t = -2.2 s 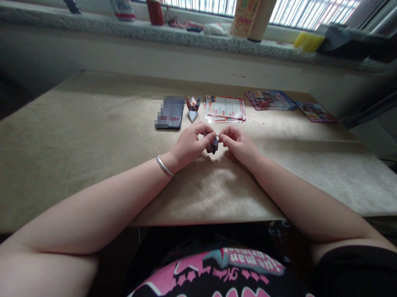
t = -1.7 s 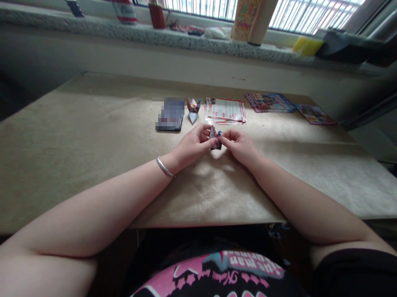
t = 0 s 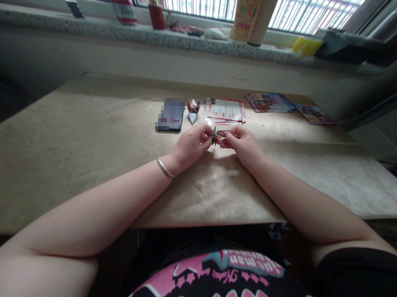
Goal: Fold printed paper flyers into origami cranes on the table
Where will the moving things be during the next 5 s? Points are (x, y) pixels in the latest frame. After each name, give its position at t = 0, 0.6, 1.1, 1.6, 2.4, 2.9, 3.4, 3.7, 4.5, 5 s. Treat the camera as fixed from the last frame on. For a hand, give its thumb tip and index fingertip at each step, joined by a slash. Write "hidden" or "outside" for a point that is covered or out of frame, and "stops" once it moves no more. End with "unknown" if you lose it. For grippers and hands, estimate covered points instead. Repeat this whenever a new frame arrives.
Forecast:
left hand: (213, 139)/(213, 139) (213, 138)/(208, 140) (214, 139)/(209, 139) (216, 136)/(210, 135) (215, 138)/(213, 137) (217, 135)/(213, 139) (221, 137)/(213, 140) (219, 132)/(211, 137) (219, 128)/(213, 134) (218, 129)/(212, 135)
right hand: (220, 129)/(228, 136) (221, 133)/(232, 138) (227, 132)/(234, 136) (218, 138)/(225, 140) (215, 136)/(220, 140) (217, 134)/(220, 137) (217, 135)/(217, 137) (218, 132)/(220, 134) (219, 128)/(217, 132) (219, 128)/(217, 132)

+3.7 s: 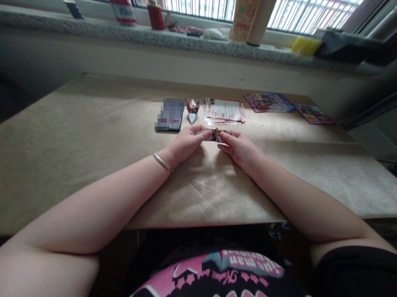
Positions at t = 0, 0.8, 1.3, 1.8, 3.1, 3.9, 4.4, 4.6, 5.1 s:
printed paper crane: (216, 135) (217, 132) (217, 133) (218, 131) (219, 129) (212, 137) (217, 126) (220, 130) (223, 134)
left hand: (218, 132)/(210, 138) (217, 129)/(212, 134) (217, 129)/(211, 135) (215, 128)/(214, 133) (214, 135)/(213, 137) (210, 127)/(209, 129) (208, 127)/(205, 133) (215, 133)/(212, 137) (219, 140)/(214, 143)
right hand: (217, 133)/(219, 135) (218, 128)/(216, 132) (218, 128)/(217, 132) (218, 129)/(219, 129) (226, 126)/(225, 128) (223, 131)/(220, 124) (223, 126)/(225, 122) (223, 123)/(222, 125) (226, 123)/(225, 126)

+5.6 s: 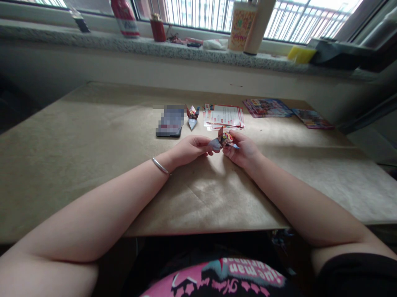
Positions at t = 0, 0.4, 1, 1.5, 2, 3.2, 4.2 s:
printed paper crane: (223, 140) (225, 140) (218, 147) (215, 141) (215, 140) (216, 141) (217, 138)
left hand: (219, 149)/(220, 151) (215, 150)/(214, 154) (215, 144)/(215, 145) (212, 139)/(209, 141) (214, 139)/(209, 142) (216, 140)/(213, 144) (214, 136)/(212, 143)
right hand: (227, 132)/(222, 132) (227, 132)/(227, 135) (220, 128)/(222, 140) (219, 138)/(223, 140) (219, 137)/(224, 140) (217, 138)/(218, 139) (219, 137)/(218, 135)

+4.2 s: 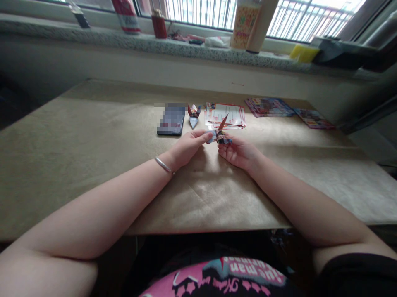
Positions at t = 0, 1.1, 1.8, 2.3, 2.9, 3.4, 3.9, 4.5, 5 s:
printed paper crane: (220, 137) (217, 143) (211, 140) (196, 136) (195, 128) (196, 111) (197, 108) stops
left hand: (217, 134)/(215, 142) (215, 135)/(215, 133) (210, 135)/(208, 136) (193, 130)/(190, 130) (191, 124)/(190, 124) (195, 109)/(194, 111) (212, 135)/(212, 128) (209, 145)/(202, 131) (206, 146)/(201, 132)
right hand: (221, 136)/(220, 133) (227, 126)/(220, 132) (232, 127)/(227, 130) (231, 130)/(229, 131) (229, 130)/(228, 132) (227, 131)/(226, 132) (225, 133)/(225, 133) (228, 135)/(226, 134) (239, 122)/(238, 122)

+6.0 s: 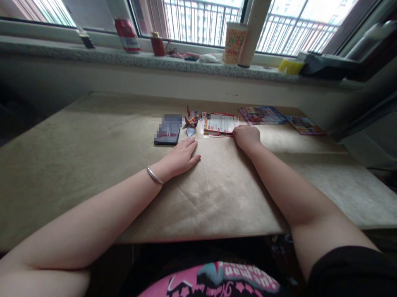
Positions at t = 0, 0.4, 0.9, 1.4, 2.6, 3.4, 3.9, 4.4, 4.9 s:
red-bordered printed flyer: (221, 124) (218, 133) (209, 154) (212, 161) (214, 165) (211, 162) (208, 160) stops
left hand: (200, 156)/(196, 142) (200, 156)/(197, 138) (202, 157)/(201, 143) (204, 170)/(207, 153) (211, 173)/(213, 151) (208, 178)/(215, 160) (197, 170)/(206, 155) (204, 166)/(209, 157) (203, 165)/(208, 155)
right hand: (238, 132)/(237, 134) (228, 146)/(228, 149) (221, 167)/(219, 170) (224, 174)/(219, 175) (220, 163)/(219, 163) (220, 166)/(216, 165) (215, 165)/(209, 159) (215, 166)/(212, 161) (214, 166)/(210, 155)

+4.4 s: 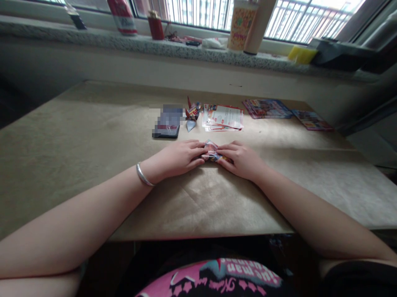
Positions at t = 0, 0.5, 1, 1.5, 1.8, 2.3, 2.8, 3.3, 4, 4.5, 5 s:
left hand: (206, 161)/(212, 151) (206, 160)/(210, 149) (207, 160)/(210, 148) (206, 155)/(211, 146) (206, 155)/(211, 146) (207, 155)/(212, 146) (208, 156)/(211, 148) (206, 153)/(212, 150) (206, 155)/(209, 148) (206, 157)/(212, 158) (205, 158)/(212, 159)
right hand: (218, 161)/(214, 155) (217, 161)/(212, 150) (217, 160)/(212, 148) (216, 158)/(212, 145) (216, 157)/(213, 145) (216, 157)/(212, 144) (214, 160)/(207, 156) (213, 161)/(206, 160) (214, 161)/(207, 161) stops

